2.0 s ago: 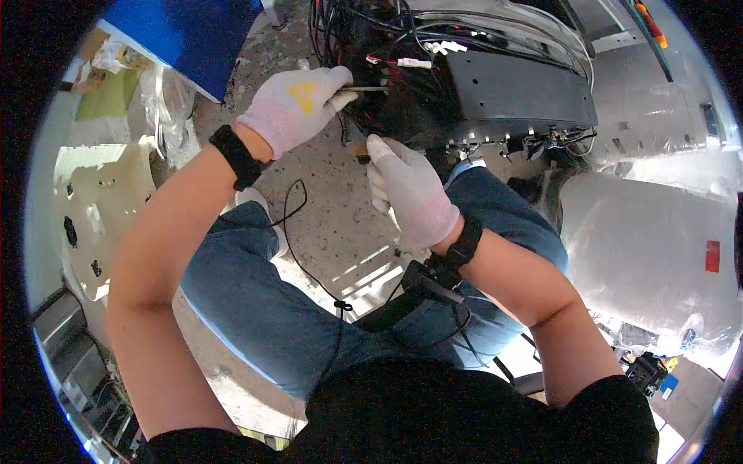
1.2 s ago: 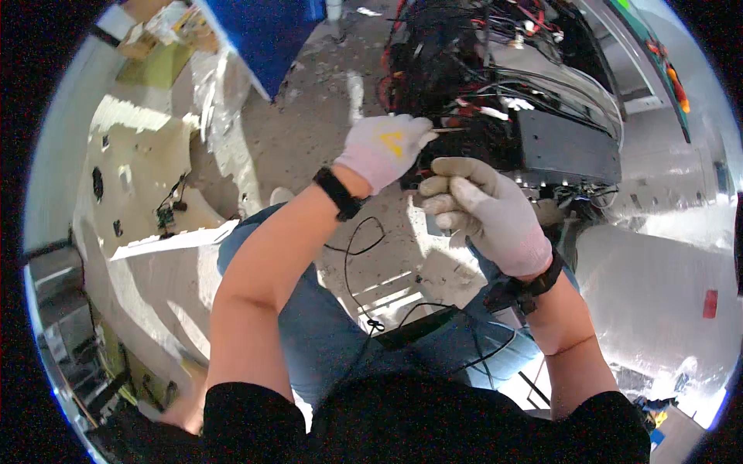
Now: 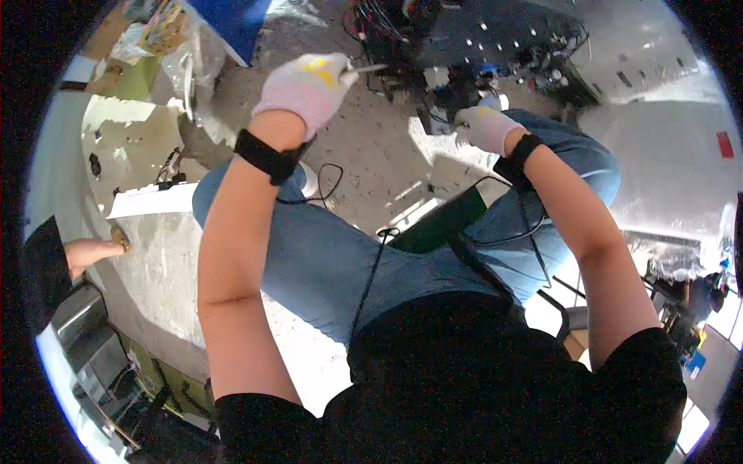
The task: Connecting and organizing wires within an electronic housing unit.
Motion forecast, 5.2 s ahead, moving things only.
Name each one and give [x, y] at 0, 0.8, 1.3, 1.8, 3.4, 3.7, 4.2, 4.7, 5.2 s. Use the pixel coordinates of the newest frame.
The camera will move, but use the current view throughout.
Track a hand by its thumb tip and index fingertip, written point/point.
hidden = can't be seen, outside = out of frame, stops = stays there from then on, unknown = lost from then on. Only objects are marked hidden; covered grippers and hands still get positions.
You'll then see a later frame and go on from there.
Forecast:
screwdriver with thin metal shaft: [361, 70] [358, 57] [366, 57] [360, 63] [302, 43] [263, 54] [215, 62] [262, 103] [155, 147]
left hand: [354, 74]/[339, 70] [348, 66]/[341, 56] [360, 61]/[344, 56] [354, 66]/[340, 63] [292, 55]/[286, 54] [261, 59]/[255, 62] [219, 67]/[209, 73] [259, 106]/[275, 105] [168, 134]/[172, 138]
right hand: [460, 131]/[460, 126] [466, 122]/[460, 112] [499, 117]/[495, 115] [536, 60]/[523, 58] outside/[359, 5] outside/[248, 6] [250, 14]/[245, 20] [286, 95]/[288, 101] [249, 117]/[258, 112]

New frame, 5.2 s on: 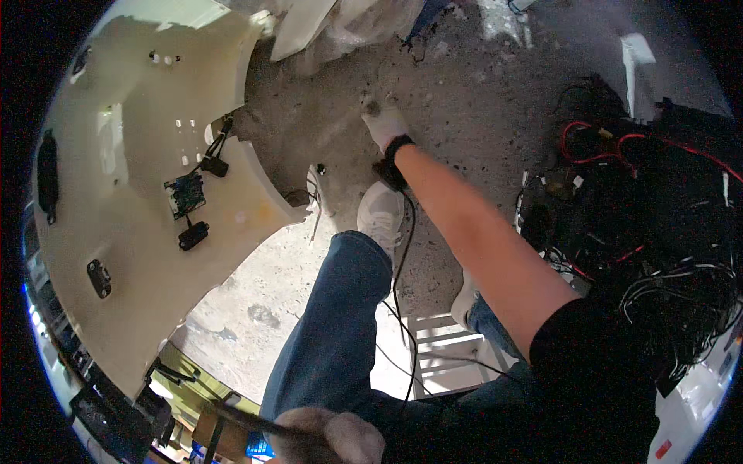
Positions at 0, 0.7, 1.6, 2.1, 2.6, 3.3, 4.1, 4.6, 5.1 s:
screwdriver with thin metal shaft: [265, 426] [300, 442] [579, 248] [605, 214] [641, 209] [661, 284] [626, 306] [643, 273] [658, 303]
left hand: outside/[304, 392] outside/[341, 418] [585, 289]/[572, 248] [623, 241]/[599, 208] [639, 237]/[623, 216] [653, 304]/[647, 265] [600, 328]/[599, 281] [632, 294]/[624, 252] [649, 312]/[646, 284]
right hand: [361, 115]/[374, 111] [401, 133]/[392, 136] unknown

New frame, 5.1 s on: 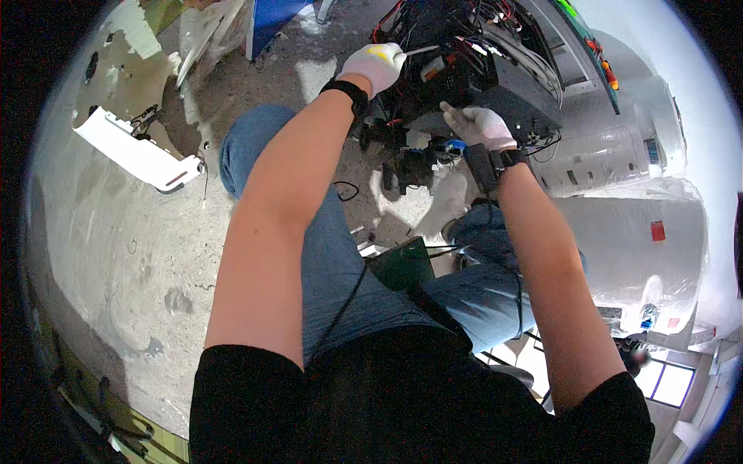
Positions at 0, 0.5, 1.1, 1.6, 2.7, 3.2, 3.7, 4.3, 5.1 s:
screwdriver with thin metal shaft: [412, 52] [409, 63] [407, 63] [418, 63] [422, 70] [417, 61] [414, 67] [412, 70] [420, 63]
left hand: [403, 55]/[397, 54] [402, 66]/[394, 61] [406, 68]/[393, 69] [407, 64]/[400, 65] [415, 75]/[406, 73] [411, 63]/[408, 55] [399, 69]/[400, 60] [404, 68]/[402, 59] [416, 61]/[405, 61]
right hand: [455, 119]/[454, 123] [418, 157]/[407, 153] [380, 118]/[367, 122] [419, 66]/[395, 65] [430, 64]/[409, 63] [432, 60]/[412, 60] [429, 65]/[406, 67] [420, 71]/[400, 77] [429, 64]/[411, 67]

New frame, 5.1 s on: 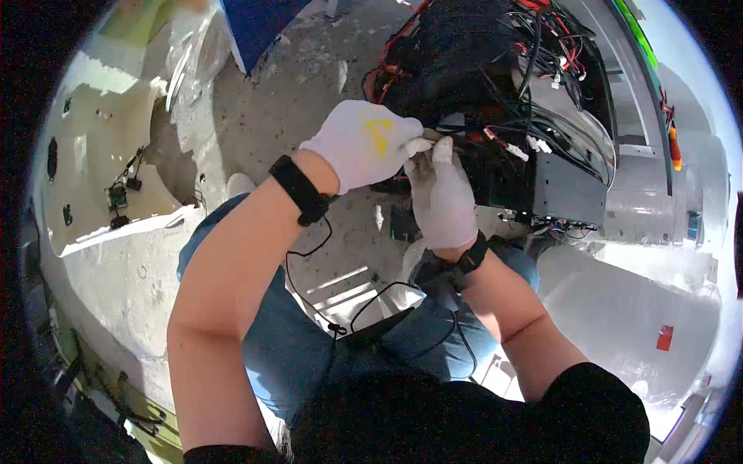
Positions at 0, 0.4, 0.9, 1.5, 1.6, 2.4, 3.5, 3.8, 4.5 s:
screwdriver with thin metal shaft: [430, 142] [428, 143] [434, 145] [440, 135] [440, 136] [434, 147] [444, 146] [445, 145] [445, 137]
left hand: [421, 146]/[407, 138] [423, 148]/[406, 141] [425, 145]/[407, 140] [431, 143]/[414, 129] [431, 146]/[417, 129] [424, 147]/[409, 148] [434, 147]/[419, 136] [431, 147]/[419, 135] [437, 144]/[412, 144]
right hand: [442, 142]/[418, 139] [430, 146]/[422, 144] [444, 147]/[426, 138] [448, 144]/[429, 129] [449, 144]/[429, 129] [427, 162]/[408, 155] [407, 169]/[391, 168] [424, 154]/[418, 143] [454, 142]/[428, 139]

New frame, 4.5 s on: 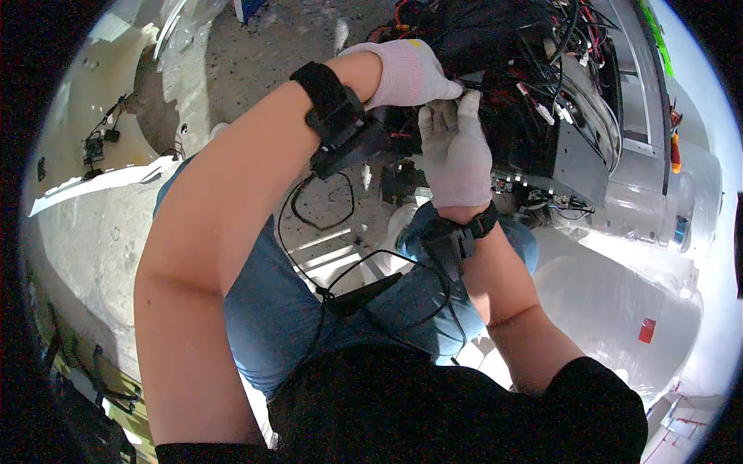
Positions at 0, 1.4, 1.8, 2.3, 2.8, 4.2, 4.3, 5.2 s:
screwdriver with thin metal shaft: [464, 92] [464, 99] hidden hidden hidden [362, 124] [364, 120] [379, 104]
left hand: [455, 96]/[426, 95] [449, 94]/[431, 83] [355, 125]/[339, 112] unknown
right hand: [474, 97]/[446, 91] [420, 121]/[411, 110] [365, 174]/[355, 174] [386, 165]/[390, 149] [426, 136]/[438, 115] [418, 180]/[415, 175] [416, 184]/[411, 176] [580, 126]/[582, 124]

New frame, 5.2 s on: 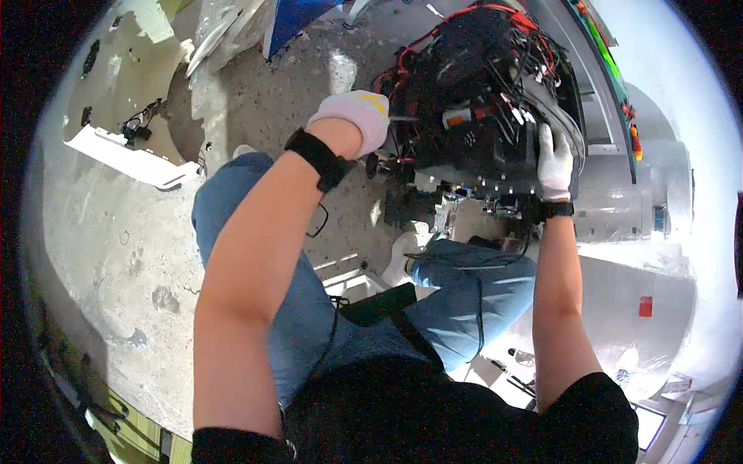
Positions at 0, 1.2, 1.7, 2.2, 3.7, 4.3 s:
screwdriver with thin metal shaft: [399, 118] hidden hidden hidden [445, 189] hidden
left hand: [377, 121]/[375, 117] [442, 160]/[441, 160] [428, 176]/[425, 178] [426, 176]/[419, 178] [434, 191]/[428, 194] [428, 193]/[421, 196]
right hand: [545, 129]/[548, 130] [554, 144]/[547, 141] [547, 156]/[543, 140] [545, 145]/[540, 141] [549, 152]/[548, 148] [557, 161]/[559, 148]

